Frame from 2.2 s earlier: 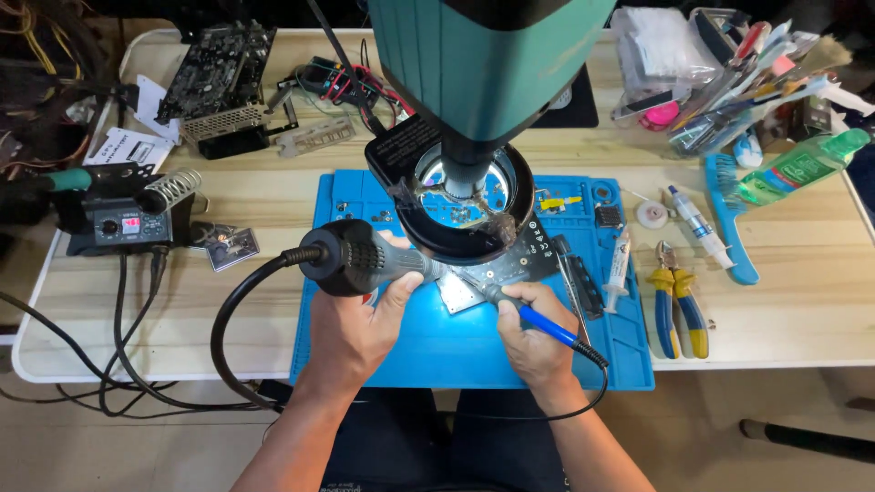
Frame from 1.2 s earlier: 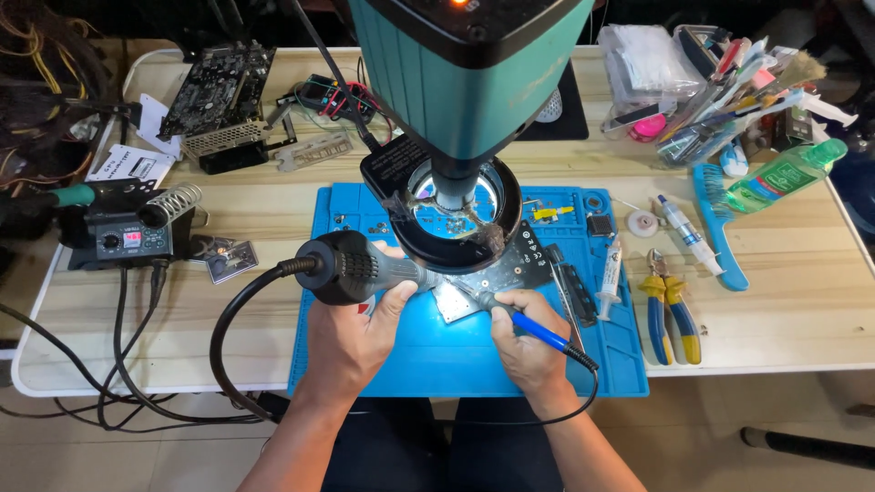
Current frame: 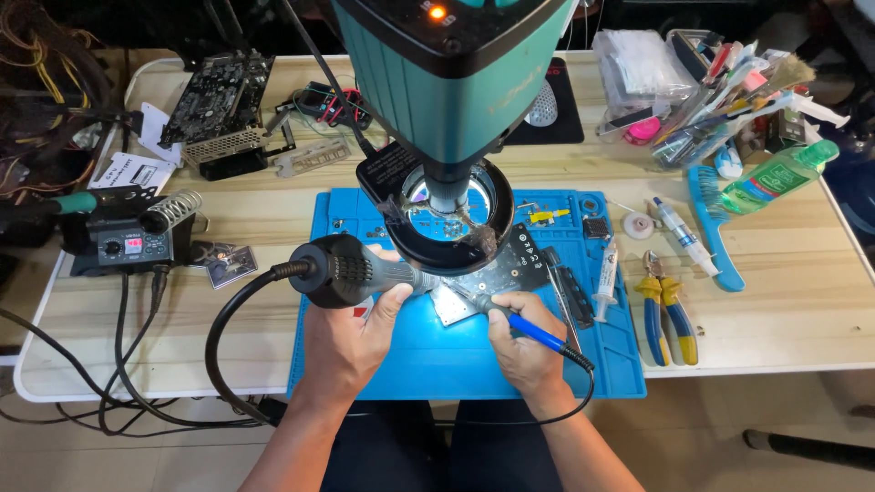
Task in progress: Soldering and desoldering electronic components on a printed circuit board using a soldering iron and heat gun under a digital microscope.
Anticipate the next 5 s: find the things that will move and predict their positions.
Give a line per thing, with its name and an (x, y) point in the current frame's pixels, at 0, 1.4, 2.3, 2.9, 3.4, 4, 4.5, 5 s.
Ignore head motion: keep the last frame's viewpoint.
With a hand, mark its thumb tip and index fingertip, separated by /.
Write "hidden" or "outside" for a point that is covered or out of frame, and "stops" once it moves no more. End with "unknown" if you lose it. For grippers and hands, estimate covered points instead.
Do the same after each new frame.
left hand: (406, 286)/(376, 243) (399, 293)/(377, 255) (400, 294)/(377, 253) (400, 294)/(377, 254) (399, 293)/(373, 252) (401, 293)/(377, 256) stops

